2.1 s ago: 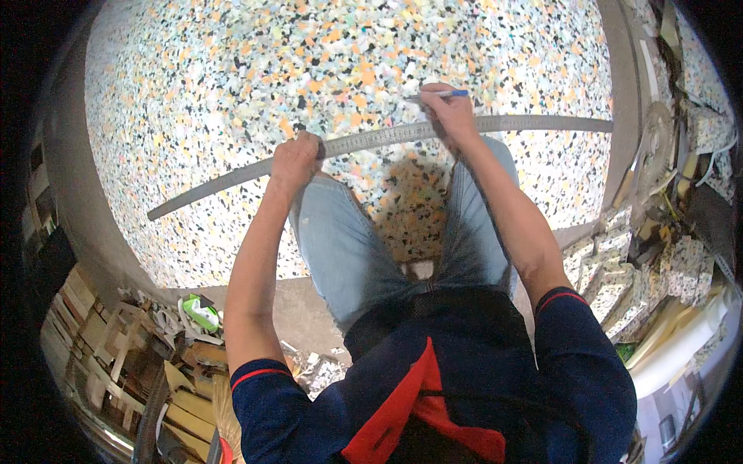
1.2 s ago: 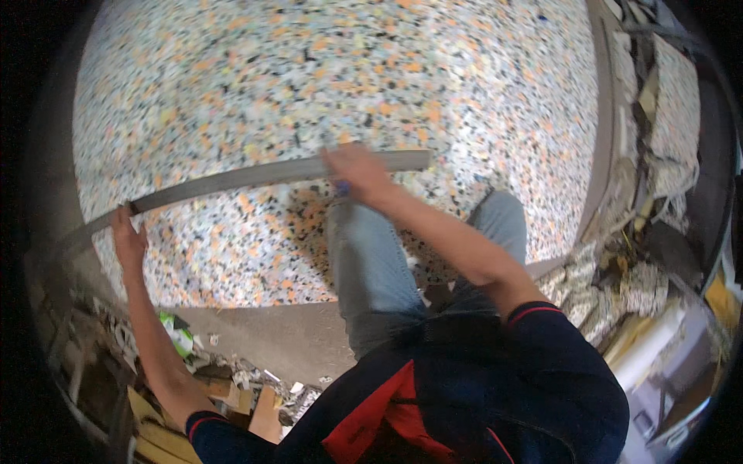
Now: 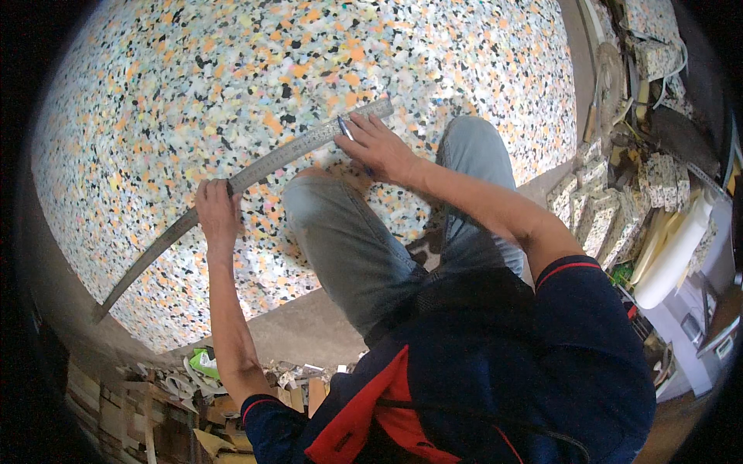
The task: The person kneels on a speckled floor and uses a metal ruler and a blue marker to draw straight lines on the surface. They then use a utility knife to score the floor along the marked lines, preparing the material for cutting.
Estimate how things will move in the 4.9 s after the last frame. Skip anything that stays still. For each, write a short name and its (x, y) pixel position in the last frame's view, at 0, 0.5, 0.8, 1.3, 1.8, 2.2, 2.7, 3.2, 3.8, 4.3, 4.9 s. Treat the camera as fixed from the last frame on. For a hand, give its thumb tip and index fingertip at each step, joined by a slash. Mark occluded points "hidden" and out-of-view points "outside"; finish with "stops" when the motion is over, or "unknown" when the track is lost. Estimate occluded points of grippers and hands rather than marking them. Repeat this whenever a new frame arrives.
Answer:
long metal ruler: (238, 183) (238, 182) (232, 185) (176, 221) (170, 224) (170, 224) (169, 225) (169, 225) (169, 225) (182, 224) (231, 216)
blue marker pen: (349, 137) (347, 135) (355, 135) (375, 131) (298, 146) (158, 207) (161, 205) (160, 204) (158, 204) (270, 149) (395, 173)
left hand: (235, 194)/(223, 181) (234, 194)/(223, 180) (242, 194)/(230, 180) (208, 206)/(181, 231) (213, 198)/(187, 214) (214, 200)/(188, 216) (214, 202)/(188, 217) (214, 202)/(187, 219) (216, 202)/(190, 217) (206, 212)/(184, 232) (138, 272)/(140, 240)
right hand: (360, 170)/(338, 137) (353, 167)/(337, 138) (360, 164)/(347, 137) (383, 143)/(358, 121) (284, 144)/(262, 137) (158, 219)/(156, 215) (160, 219)/(160, 214) (159, 217)/(159, 214) (155, 214)/(154, 210) (281, 170)/(263, 153) (368, 185)/(357, 151)

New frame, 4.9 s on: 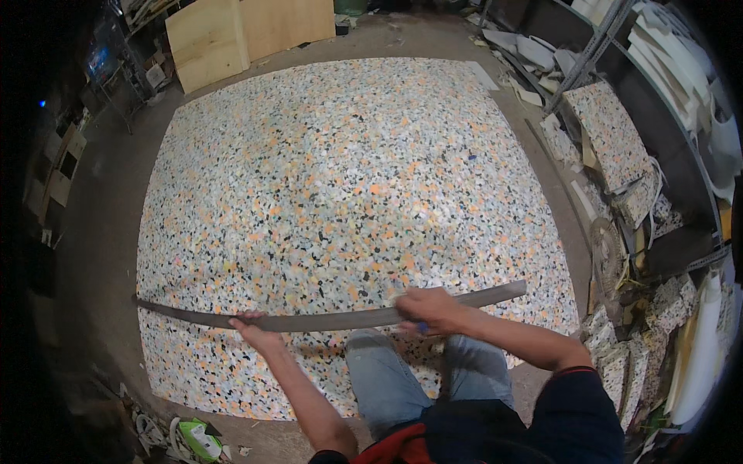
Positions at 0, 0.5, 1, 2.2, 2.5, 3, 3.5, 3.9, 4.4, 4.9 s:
long metal ruler: (319, 322) (380, 179) (396, 177) (392, 188) (394, 199) (396, 231) (394, 233) (393, 231) (388, 189) (380, 174)
blue marker pen: (418, 321) (492, 310) (476, 297) (431, 323) (422, 319) (432, 377) (429, 378) (429, 378) (429, 376) (435, 392)
left hand: (224, 320)/(238, 307) (401, 184)/(403, 193) (380, 244)/(363, 230) (385, 241)/(368, 222) (387, 257)/(373, 235) (385, 252)/(371, 229) unknown
right hand: (403, 326)/(401, 306) (477, 311)/(487, 293) (465, 297)/(473, 289) (422, 320)/(436, 308) (414, 313)/(430, 303) (427, 375)/(443, 362) (423, 374)/(439, 360) (424, 374)/(441, 360) (429, 373)/(441, 361) (428, 386)/(443, 374)

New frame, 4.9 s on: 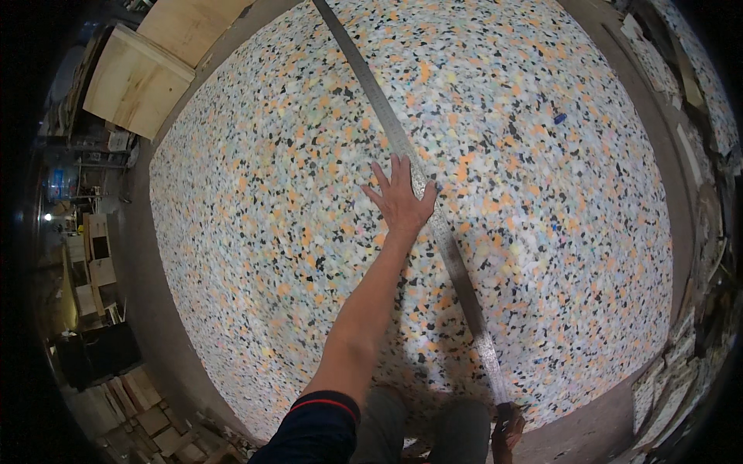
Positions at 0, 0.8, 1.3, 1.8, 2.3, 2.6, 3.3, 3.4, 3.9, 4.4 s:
long metal ruler: (412, 168) (411, 163) (413, 169) (437, 223) (437, 217) (436, 218) (411, 150) (411, 150) (389, 117) (384, 107)
blue marker pen: (506, 427) (507, 421) (506, 420) (497, 428) (506, 423) (507, 422) (513, 224) (474, 126) (478, 107) (480, 115)
left hand: (430, 186)/(401, 158) (427, 177)/(396, 156) (427, 180)/(397, 156) (429, 169)/(400, 140) (414, 169)/(391, 143) (416, 169)/(391, 143) (403, 183)/(382, 158) (402, 184)/(384, 161) (361, 67)/(336, 52) (373, 69)/(347, 48)
right hand: (501, 419)/(517, 407) (504, 419)/(516, 403) (501, 417)/(518, 403) (498, 422)/(514, 410) (502, 421)/(516, 410) (504, 423)/(516, 411) (504, 217)/(513, 197) (470, 128)/(476, 107) (465, 117)/(476, 95) (472, 127)/(476, 106)

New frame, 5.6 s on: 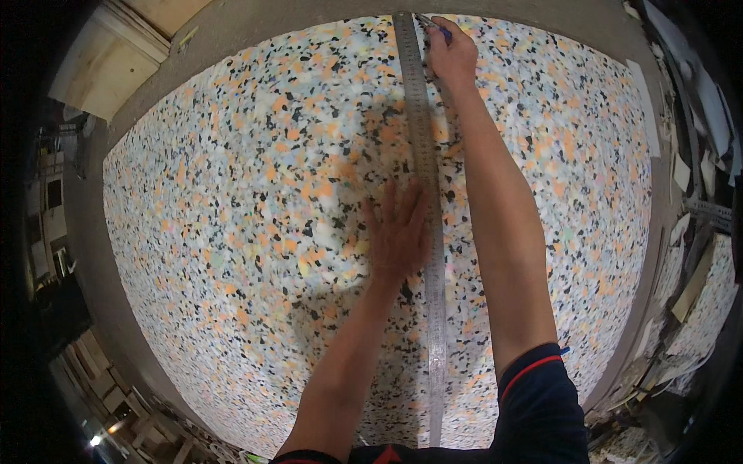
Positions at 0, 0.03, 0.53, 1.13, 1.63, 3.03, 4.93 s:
blue marker pen: (437, 28) (436, 28) (439, 43) (459, 314) (470, 197) (445, 27) (455, 394)
right hand: (431, 29)/(433, 20) (430, 28)/(431, 19) (438, 48)/(434, 37) (463, 325)/(460, 310) (459, 205)/(470, 214) (431, 14)/(432, 6) (451, 398)/(453, 387)

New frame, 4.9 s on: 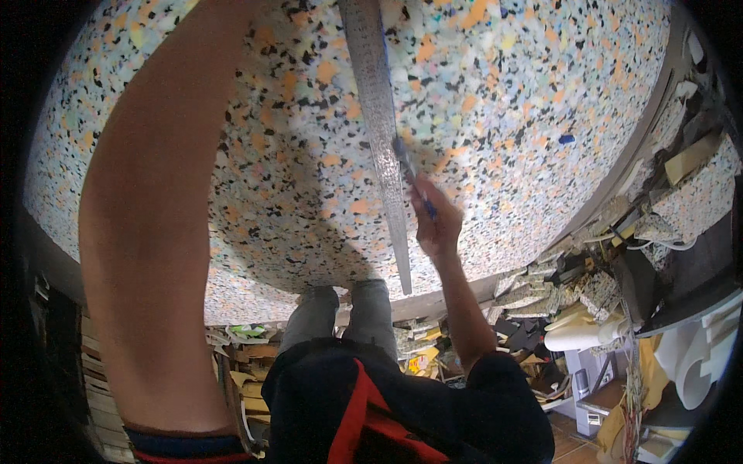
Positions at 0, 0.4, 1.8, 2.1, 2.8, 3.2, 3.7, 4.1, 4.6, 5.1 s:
long metal ruler: hidden hidden (324, 70) (324, 70) (384, 133) (383, 134) (385, 165) (383, 159) (386, 148) (381, 167)
blue marker pen: (419, 191) (425, 239) (518, 153) (489, 176) (428, 223) (420, 222) (420, 266) (420, 285) (432, 198) (418, 287)
right hand: (414, 198)/(415, 180) (423, 240)/(421, 231) (509, 141)/(539, 135) (510, 130)/(544, 130) (422, 228)/(425, 213) (416, 226)/(417, 213) (416, 267)/(416, 259) (417, 285)/(418, 280) (419, 208)/(419, 196) (414, 287)/(416, 279)

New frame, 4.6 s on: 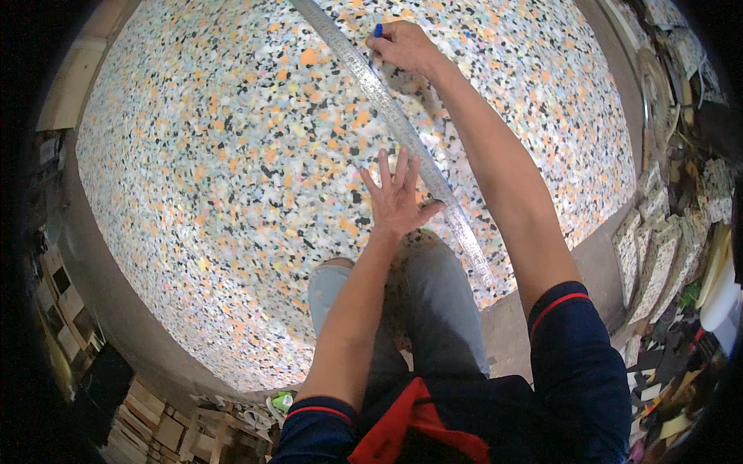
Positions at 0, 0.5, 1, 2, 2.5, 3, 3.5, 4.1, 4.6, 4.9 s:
long metal ruler: (366, 79) (370, 98) (363, 97) (360, 87) (366, 99) (363, 95) (364, 103) (359, 91) stops
blue marker pen: (377, 35) (496, 257) (509, 283) (482, 225) (507, 278) (471, 265) (482, 286) (493, 305) stops
left hand: (441, 205)/(412, 155) (432, 199)/(404, 148) (426, 194)/(399, 145) (431, 197)/(404, 147) (429, 195)/(399, 144) (428, 195)/(394, 143) (427, 202)/(389, 147) (438, 211)/(398, 154) stops
right hand: (369, 45)/(375, 51) (488, 256)/(486, 243) (505, 287)/(504, 278) (479, 230)/(481, 229) (499, 276)/(496, 265) (464, 269)/(480, 258) (478, 302)/(490, 288) (486, 303)/(497, 294) stops

